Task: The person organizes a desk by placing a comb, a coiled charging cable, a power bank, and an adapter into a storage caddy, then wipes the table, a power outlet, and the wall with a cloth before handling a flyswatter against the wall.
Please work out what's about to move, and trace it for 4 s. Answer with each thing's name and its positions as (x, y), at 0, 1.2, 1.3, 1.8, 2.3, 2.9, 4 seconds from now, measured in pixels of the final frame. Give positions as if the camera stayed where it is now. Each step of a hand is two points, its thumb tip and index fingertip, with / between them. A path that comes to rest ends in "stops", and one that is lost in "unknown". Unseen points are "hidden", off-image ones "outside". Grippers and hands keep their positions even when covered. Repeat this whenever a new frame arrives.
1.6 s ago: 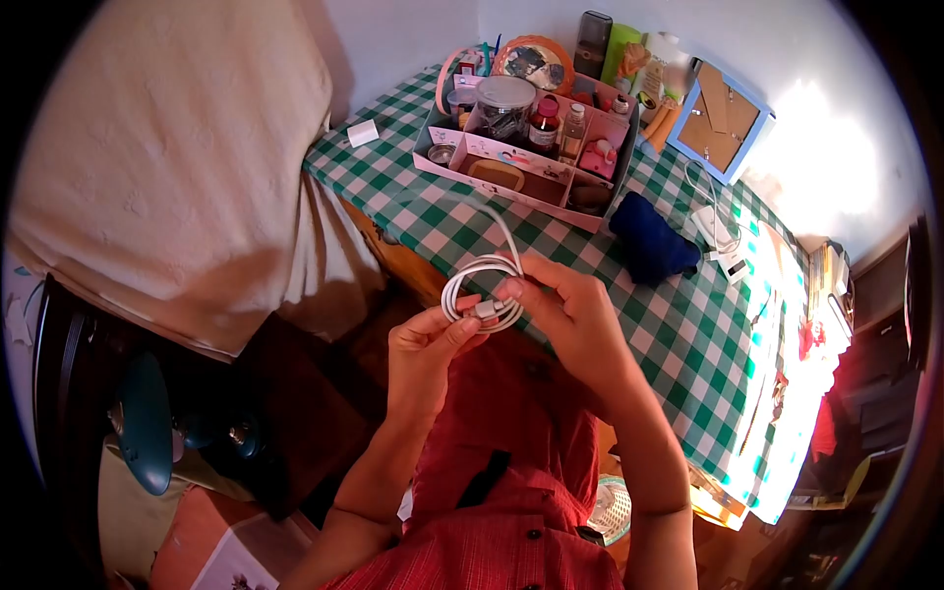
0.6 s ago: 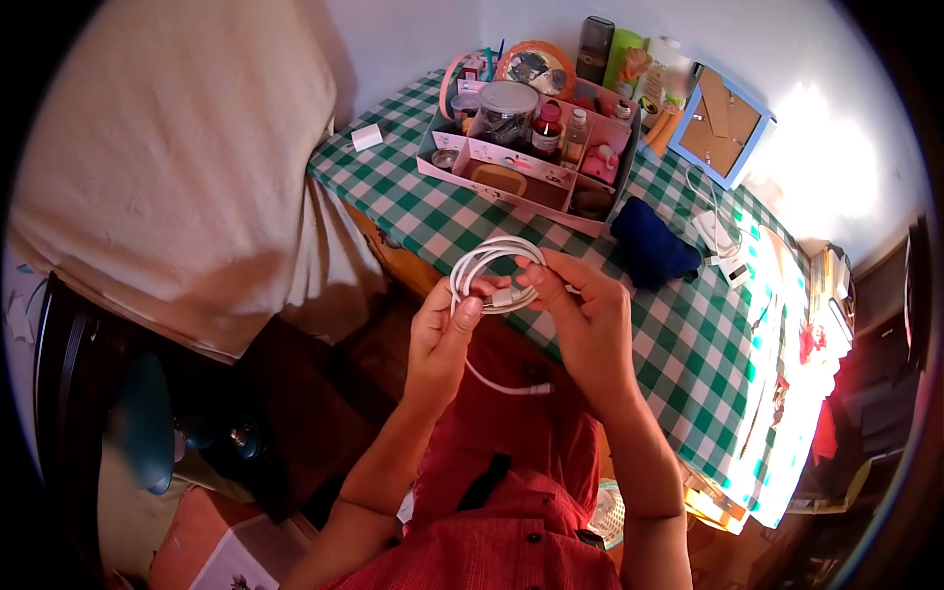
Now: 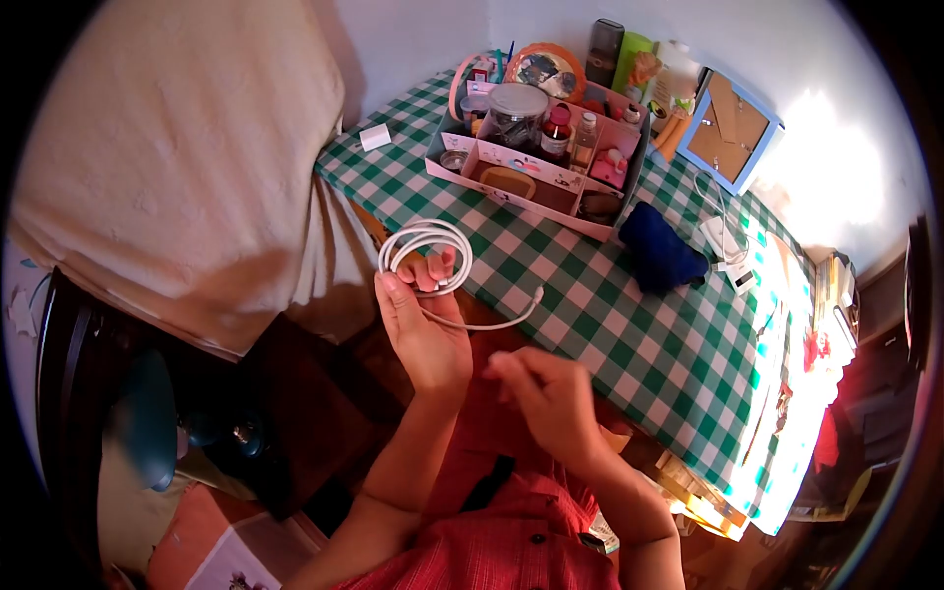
small coiled white charging cable: (426, 258) (483, 288) (487, 287) (506, 302) (518, 296) (462, 264) (512, 290)
left hand: (382, 275)/(412, 278) (439, 274)/(463, 287) (443, 276)/(469, 284) (481, 294)/(501, 291) (483, 274)/(503, 293) (422, 253)/(445, 267) (484, 257)/(499, 280)
right hand: (503, 359)/(501, 345) (534, 311)/(519, 286) (536, 308)/(520, 286) (524, 314)/(513, 279) (547, 321)/(550, 305) (529, 379)/(534, 357) (551, 288)/(537, 254)

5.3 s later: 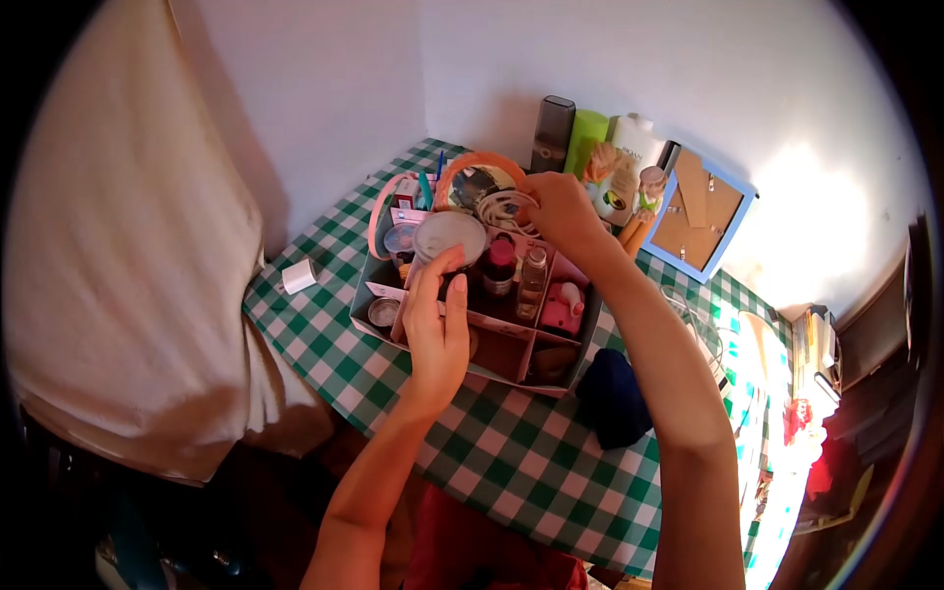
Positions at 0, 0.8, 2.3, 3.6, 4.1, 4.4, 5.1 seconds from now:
long white charging cable: (695, 330) (695, 330) (583, 450) (546, 463) (529, 463) (525, 468) (483, 469)
left hand: (458, 278)/(454, 251) (479, 293)/(485, 273) (512, 513)/(527, 495) (469, 532)/(482, 517) (471, 521)/(488, 509) (471, 518)/(497, 500) (460, 516)/(468, 512)
right hand: (522, 211)/(522, 200) (527, 205)/(531, 197) (690, 498)/(698, 484) (577, 528)/(578, 513) (534, 507)/(533, 492) (524, 520)/(518, 501) (520, 515)/(511, 503)

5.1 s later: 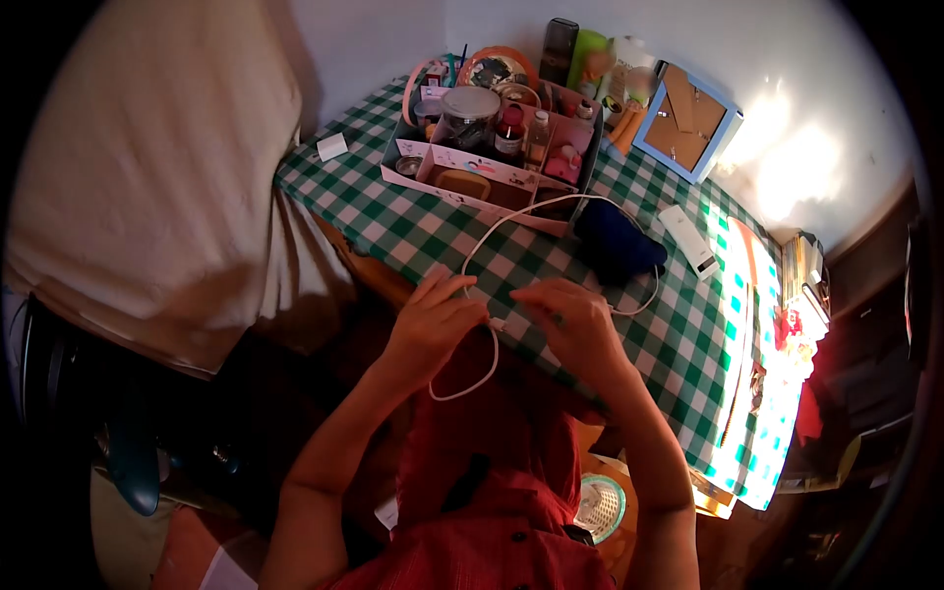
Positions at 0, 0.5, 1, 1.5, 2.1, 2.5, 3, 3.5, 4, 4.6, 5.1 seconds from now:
long white charging cable: (493, 286) (505, 286) (593, 224) (575, 263) (516, 285) (479, 282) (475, 297) (475, 301) (492, 241) (481, 158) (521, 50)
left hand: (472, 320)/(480, 311) (487, 295)/(497, 276) (531, 237)/(535, 224) (535, 275)/(552, 279) (448, 244)/(483, 245) (407, 261)/(428, 253) (441, 288)/(460, 283) (456, 280)/(470, 277) (411, 244)/(452, 216) (500, 200)/(457, 157) (502, 67)/(494, 43)
right hand: (529, 309)/(520, 293) (518, 298)/(522, 272) (649, 201)/(647, 174) (652, 222)/(659, 193) (561, 321)/(552, 304) (538, 305)/(543, 285) (526, 272)/(530, 260) (512, 288)/(505, 271) (541, 212)/(539, 196) (540, 143)/(542, 133) (555, 58)/(558, 55)

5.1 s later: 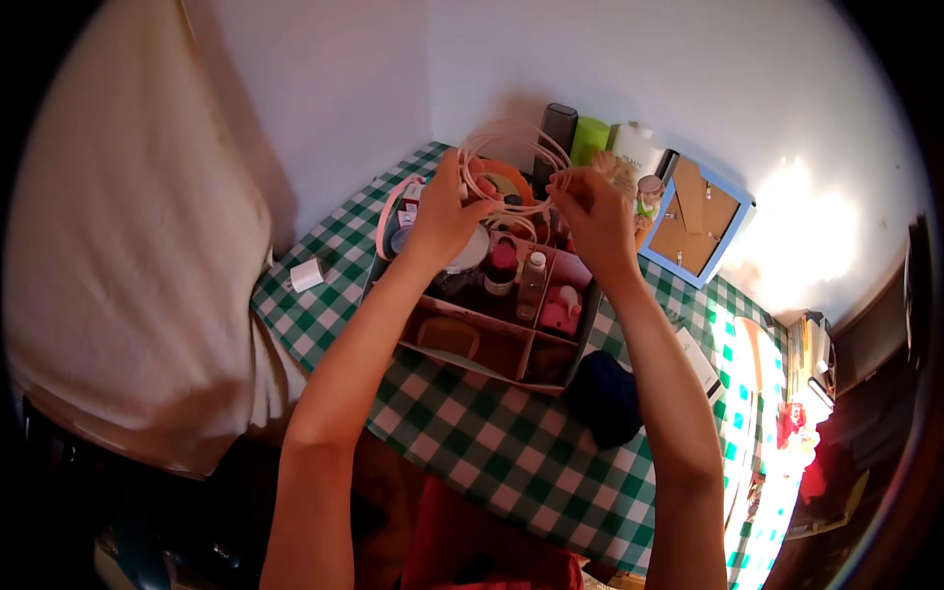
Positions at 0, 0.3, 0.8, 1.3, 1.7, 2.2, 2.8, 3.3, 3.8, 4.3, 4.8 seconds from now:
long white charging cable: (513, 171) (511, 175) (512, 192) (507, 195) (511, 211) stops
white power bank: (698, 364) (698, 364) (698, 364) (698, 364) (698, 364) (692, 362) (606, 436) (480, 387) (453, 338) stops
left hand: (490, 201)/(479, 169) (492, 201)/(481, 176) (466, 177)/(469, 157) (466, 164)/(475, 159) (464, 162)/(482, 148) (507, 361)/(525, 352) (552, 438)/(566, 406) (411, 362)/(410, 341) (423, 346)/(431, 327) (428, 357)/(430, 336) (428, 358)/(423, 333)
right hand: (555, 190)/(558, 184) (544, 193)/(550, 187) (544, 210)/(545, 206) (548, 212)/(548, 209) (544, 223)/(553, 208) (695, 368)/(706, 348) (604, 470)/(631, 415) (492, 423)/(505, 373) (452, 361)/(469, 327) (464, 367)/(463, 333) (471, 364)/(471, 337)

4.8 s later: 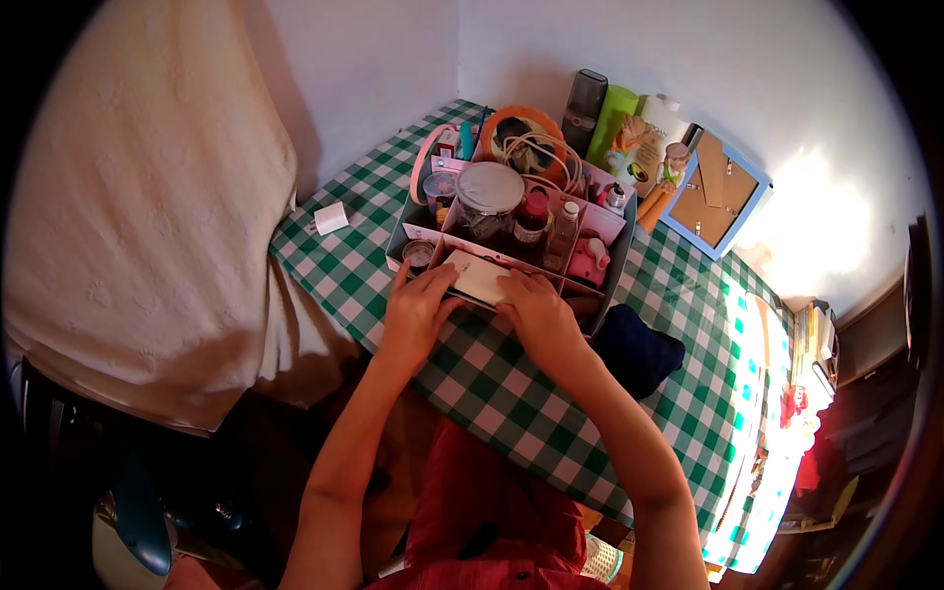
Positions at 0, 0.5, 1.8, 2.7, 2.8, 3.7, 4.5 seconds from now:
white power bank: (481, 279) (482, 273) (503, 277) (584, 157) (582, 159) (558, 175) (550, 194)
left hand: (457, 301)/(455, 273) (458, 299)/(452, 275) (485, 282)/(490, 253) (537, 224)/(528, 209) (545, 230)/(535, 211) (567, 226)/(563, 210) (476, 258)/(480, 250)
right hand: (502, 307)/(503, 281) (519, 302)/(505, 269) (510, 285)/(517, 257) (593, 153)/(602, 119) (589, 154)/(597, 119) (561, 172)/(564, 138) (571, 191)/(582, 166)

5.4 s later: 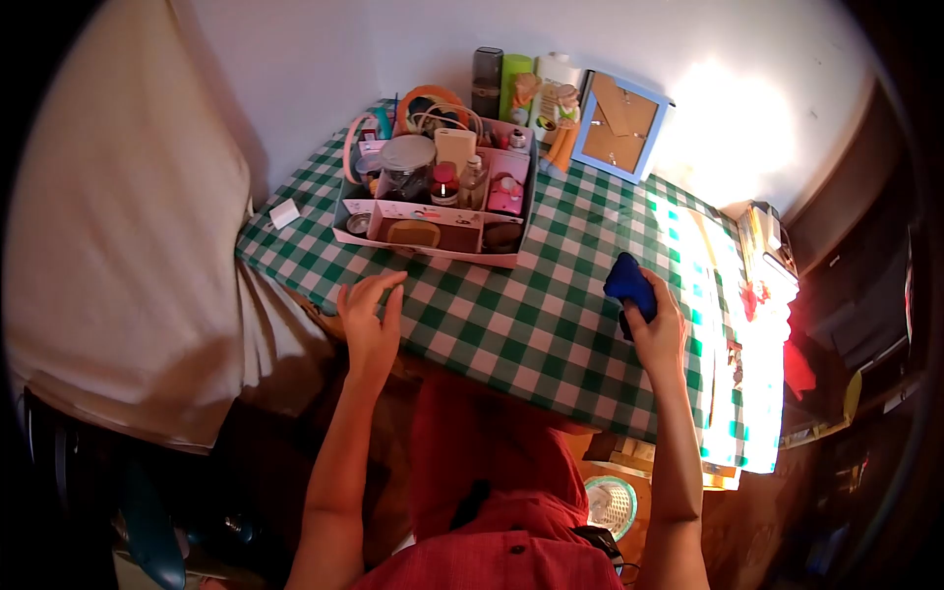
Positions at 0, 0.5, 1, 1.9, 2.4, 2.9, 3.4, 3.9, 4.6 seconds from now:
dark blue cloth: (631, 291) (619, 293) (619, 293) (631, 297) (637, 299) (651, 253) (553, 158) (550, 167) (683, 248)
pink and grey storage caddy: (435, 196) (434, 186) (441, 185) (545, 193) stops
white power adapter: (283, 214) (283, 214) (283, 214) (283, 214) (288, 219) (458, 105) (505, 146) (511, 143) (552, 235)
left hand: (399, 290)/(403, 279) (337, 190)/(330, 178) (347, 185)/(352, 180) (430, 191)/(432, 176) (290, 226)/(287, 208) (472, 134)/(450, 104) (504, 181)/(493, 139) (491, 137)/(512, 158) (550, 262)/(548, 223)
right hand: (626, 308)/(640, 273) (531, 199)/(540, 183) (534, 191)/(539, 178) (629, 236)/(650, 225) (634, 292)/(644, 274) (662, 240)/(659, 222) (551, 122)/(559, 122) (534, 168)/(557, 106) (688, 223)/(691, 226)

